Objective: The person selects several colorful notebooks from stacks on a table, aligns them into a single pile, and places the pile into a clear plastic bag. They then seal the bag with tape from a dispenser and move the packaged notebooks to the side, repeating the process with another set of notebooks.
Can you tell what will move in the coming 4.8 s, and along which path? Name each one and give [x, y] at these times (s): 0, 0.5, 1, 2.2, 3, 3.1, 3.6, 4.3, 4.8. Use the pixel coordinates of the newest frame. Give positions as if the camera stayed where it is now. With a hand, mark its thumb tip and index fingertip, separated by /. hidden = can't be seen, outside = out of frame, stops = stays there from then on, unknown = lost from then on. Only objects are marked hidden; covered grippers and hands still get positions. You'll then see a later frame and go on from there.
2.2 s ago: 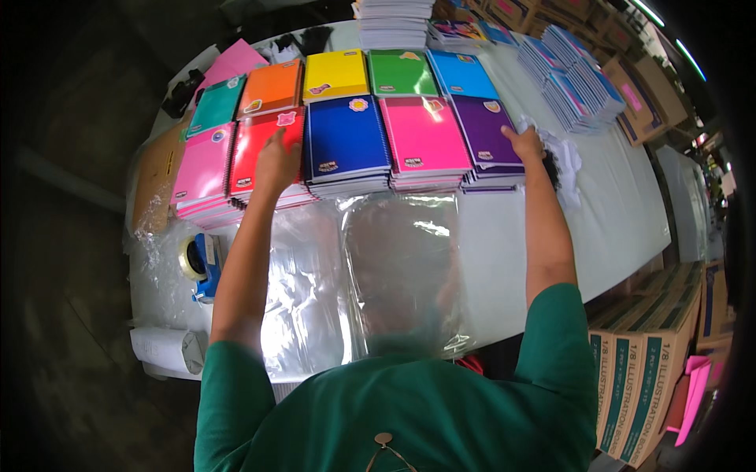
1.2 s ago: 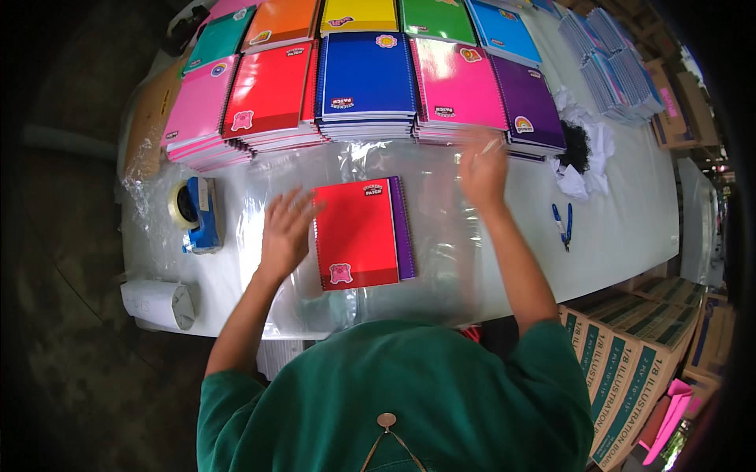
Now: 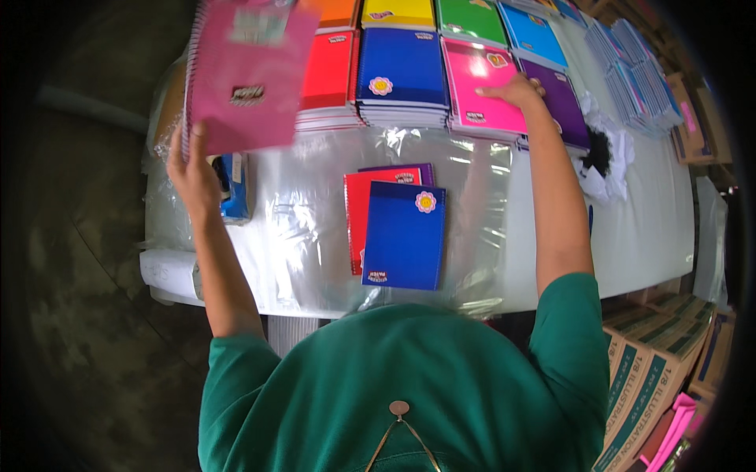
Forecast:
light pink spiral notebook: [246, 77] [363, 256] [363, 256] [363, 256] hidden hidden hidden hidden hidden
hot pink spiral notebook: [486, 88] [428, 172] [440, 262] stops
orange spiral notebook: [337, 12] [337, 12] [337, 12] outside [380, 270] stops
teal spiral notebook: [263, 19] [263, 19] [267, 18] [334, 20] [286, 198] [239, 174] [365, 236] [337, 186] [337, 186]
yellow spiral notebook: [398, 12] [398, 12] outside [454, 12] [399, 197] [392, 212] [423, 185] stops
green spiral notebook: [471, 20] [471, 20] [471, 20] [471, 20] [471, 20] [471, 20] [465, 21] [379, 223] [384, 227]
light blue spiral notebook: [533, 37] [533, 37] [533, 37] [533, 37] [533, 37] [533, 37] [533, 37] [533, 37] [550, 31]
left hand: [207, 123]/[214, 114] [292, 124]/[307, 92] [293, 25]/[276, 20] [320, 18]/[292, 21] [266, 237]/[254, 225] [213, 232]/[214, 216] [339, 247]/[323, 259] [392, 236]/[377, 196] [410, 253]/[400, 213]
right hand: [479, 96]/[519, 78] [471, 169]/[475, 158] [419, 12]/[421, 5] [447, 27]/[449, 27] [446, 220]/[418, 217] [443, 235]/[410, 236] [485, 33]/[500, 34] [449, 194]/[459, 174] [563, 29]/[573, 30]

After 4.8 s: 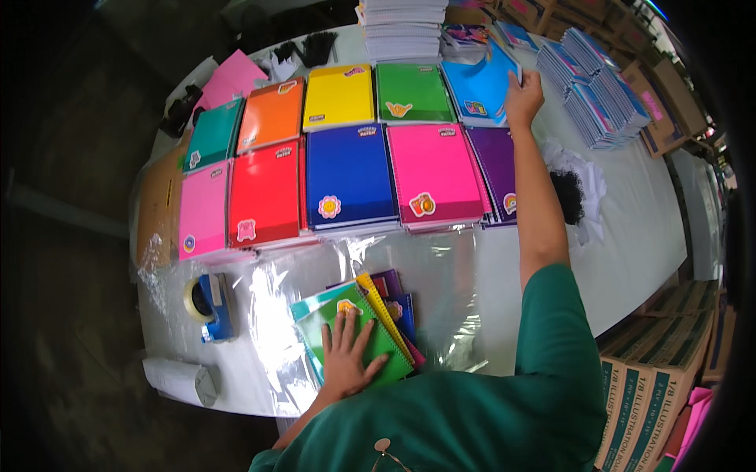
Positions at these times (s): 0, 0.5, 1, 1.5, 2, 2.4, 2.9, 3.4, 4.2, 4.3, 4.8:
purple spiral notebook: [387, 282] [387, 282] [355, 318] hidden hidden hidden hidden hidden hidden hidden hidden
teal spiral notebook: [307, 316] [307, 316] [346, 376] hidden hidden hidden hidden hidden hidden hidden hidden
yellow spiral notebook: [380, 307] [380, 307] [415, 360] hidden hidden hidden hidden hidden hidden hidden hidden
green spiral notebook: [357, 339] [364, 331] [370, 399] hidden hidden hidden hidden hidden hidden hidden hidden
light blue spiral notebook: [494, 80] [345, 362] [366, 402] [383, 400] [363, 363] [348, 332] [361, 345] stops
bundle of colorful spiral notebooks: hidden hidden [359, 410] [381, 406] [385, 403] [347, 345] [394, 348] stops
clear plastic bag: [364, 316] [364, 316] [364, 316] [364, 316] [364, 316] [364, 316] [368, 315] [366, 317] [366, 318] [377, 317] [398, 314]
left hand: [385, 358]/[369, 323] [324, 349]/[299, 336] [339, 411]/[281, 354] [368, 407]/[330, 358] [372, 406]/[358, 370] [333, 349]/[331, 343] [301, 332]/[279, 324] [259, 324]/[262, 326] [276, 316]/[271, 323] [287, 313]/[282, 319] [284, 310]/[286, 320]
right hand: [506, 76]/[517, 73] [386, 334]/[411, 304] [408, 405]/[405, 344] [413, 416]/[420, 348] [398, 410]/[413, 359] [369, 345]/[390, 337] [448, 314]/[457, 302] [467, 299]/[469, 303] [440, 299]/[452, 290] [455, 295]/[466, 285] [493, 291]/[497, 295]

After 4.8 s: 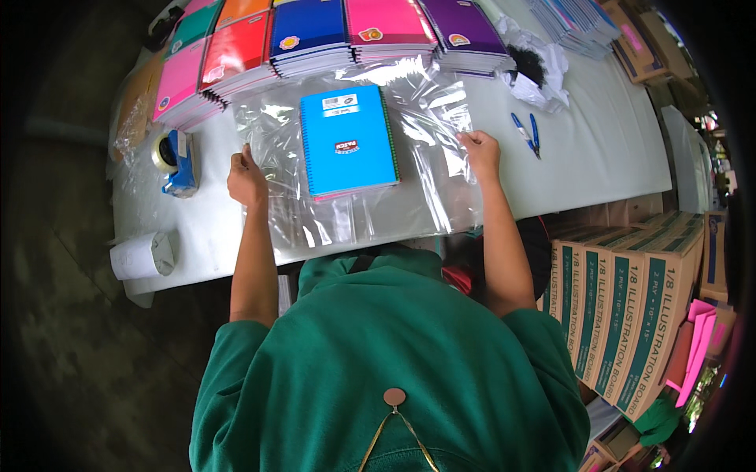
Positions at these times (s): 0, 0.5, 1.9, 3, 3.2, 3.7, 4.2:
clear plastic bag: [360, 156] [359, 156] [347, 145] stops
left hand: [247, 148]/[248, 163] [256, 147]/[250, 148] [265, 137]/[235, 128] [346, 179]/[346, 133] [294, 118]/[278, 83] [330, 71]/[327, 68] [338, 159]/[328, 128]
right hand: [458, 135]/[463, 143] [451, 136]/[455, 130] [440, 70]/[450, 70] [337, 171]/[346, 171] [331, 173]/[343, 173] [330, 173]/[339, 173] [331, 162]/[340, 170]

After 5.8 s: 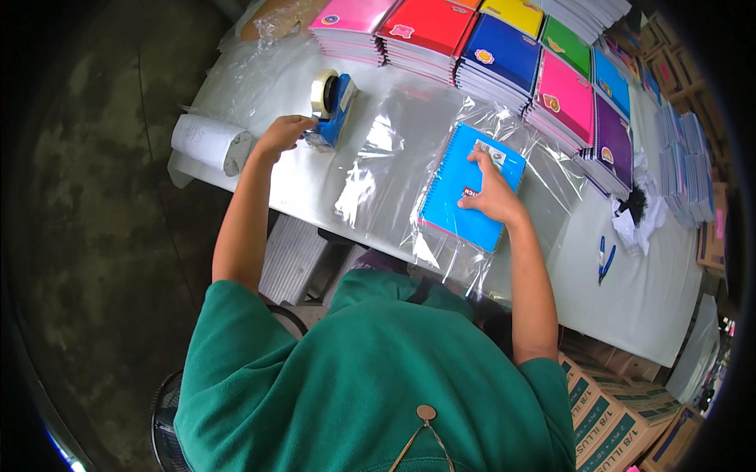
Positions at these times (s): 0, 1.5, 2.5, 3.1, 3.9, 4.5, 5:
bundle of colorful spiral notebooks: [474, 186] [474, 186] [505, 163] [505, 153] [510, 149] [509, 148] [501, 146]
clear plastic bag: [472, 191] [473, 191] [509, 159] [509, 148] [514, 144] [511, 146] [502, 145]
left hand: [312, 119]/[314, 123] [380, 106]/[385, 114] [476, 142]/[467, 106] [473, 146]/[468, 114] [540, 61]/[552, 54] [474, 167]/[484, 170] [319, 88]/[318, 96]
right hand: [462, 204]/[470, 159] [462, 209]/[472, 158] [513, 180]/[553, 151] [531, 145]/[559, 142] [505, 164]/[510, 141] [512, 165]/[514, 159] [516, 165]/[514, 168]

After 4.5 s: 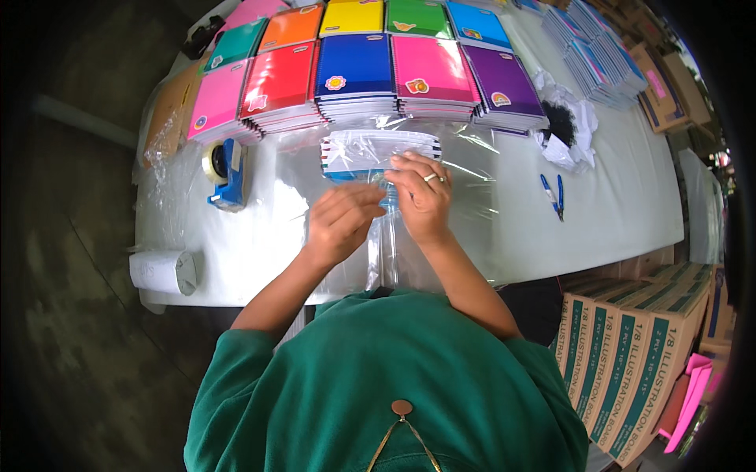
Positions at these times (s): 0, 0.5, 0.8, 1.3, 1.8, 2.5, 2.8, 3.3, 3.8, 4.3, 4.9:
bundle of colorful spiral notebooks: [378, 165] [373, 165] [376, 165] [377, 161] [373, 164] [366, 174] [367, 166] [364, 166] [369, 164] [370, 167] [361, 167]
clear plastic bag: [378, 163] [371, 166] [374, 165] [376, 161] [373, 164] [366, 171] [367, 161] [364, 160] [369, 161] [370, 163] [361, 167]
left hand: [358, 200]/[365, 199] [220, 186]/[223, 192] [219, 218]/[226, 216] [383, 186]/[390, 207] [388, 218]/[411, 229] [229, 99]/[231, 87] [331, 177]/[310, 145] [375, 186]/[372, 158] [329, 126]/[305, 77] [367, 128]/[366, 114] [367, 206]/[375, 211]
right hand: [394, 176]/[389, 171] [400, 172]/[396, 178] [400, 173]/[397, 179] [397, 181]/[394, 158] [347, 176]/[368, 112] [524, 59]/[511, 59] [382, 181]/[451, 134] [394, 149]/[425, 126] [377, 193]/[371, 162] [377, 186]/[371, 164] [384, 181]/[380, 178]

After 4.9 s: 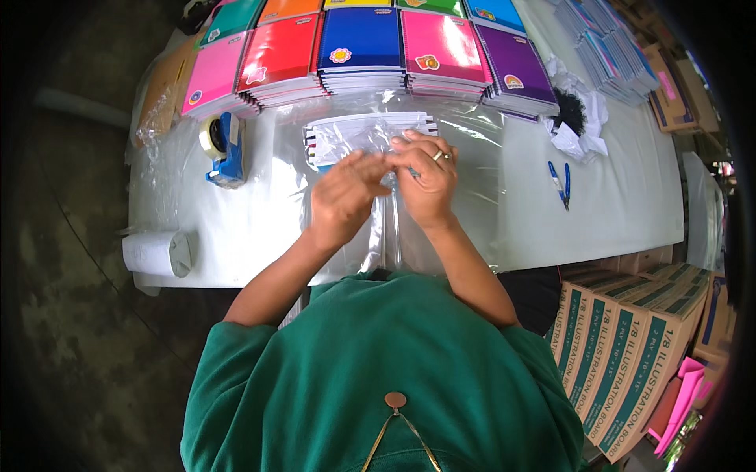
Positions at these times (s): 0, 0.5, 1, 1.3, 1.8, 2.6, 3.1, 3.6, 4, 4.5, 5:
bundle of colorful spiral notebooks: [371, 144] [372, 148] [370, 144] [373, 143] [360, 152] [565, 197] [603, 205] [600, 213] stops
clear plastic bag: [371, 144] [372, 148] [370, 144] [373, 143] [360, 152] [565, 197] [603, 205] [600, 213] stops
purple spiral notebook: [515, 63] [515, 63] [515, 63] [515, 63] [515, 63] [515, 63] [515, 63] [524, 55] [411, 160] [402, 130] [402, 130]
hot pink spiral notebook: [442, 47] [442, 47] [442, 47] [442, 47] [442, 47] [442, 47] [445, 43] [268, 22] [365, 168] stops
red spiral notebook: [279, 52] [279, 52] [279, 52] [279, 52] [279, 52] [279, 52] [279, 52] [279, 52] [279, 52] [294, 52] [179, 108]
dark blue spiral notebook: [359, 39] [359, 39] [359, 39] [359, 39] [359, 39] [359, 39] [359, 39] [359, 39] [359, 39] [372, 33] [358, 142]
left hand: [375, 185]/[383, 191] [219, 156]/[216, 169] [212, 200]/[218, 202] [271, 150]/[274, 173] [359, 186]/[355, 202] [502, 232]/[496, 176] [459, 87]/[463, 54] [211, 73]/[223, 59] [373, 228]/[377, 195] [296, 89]/[290, 72] [225, 204]/[205, 171]
right hand: [392, 160]/[389, 157] [397, 162]/[398, 167] [394, 162]/[398, 166] [396, 163]/[399, 166] [386, 183]/[375, 153] [573, 247]/[569, 236] [598, 174]/[617, 174] [539, 84]/[539, 75] [421, 192]/[439, 178] [345, 59]/[360, 30] [402, 89]/[394, 83]

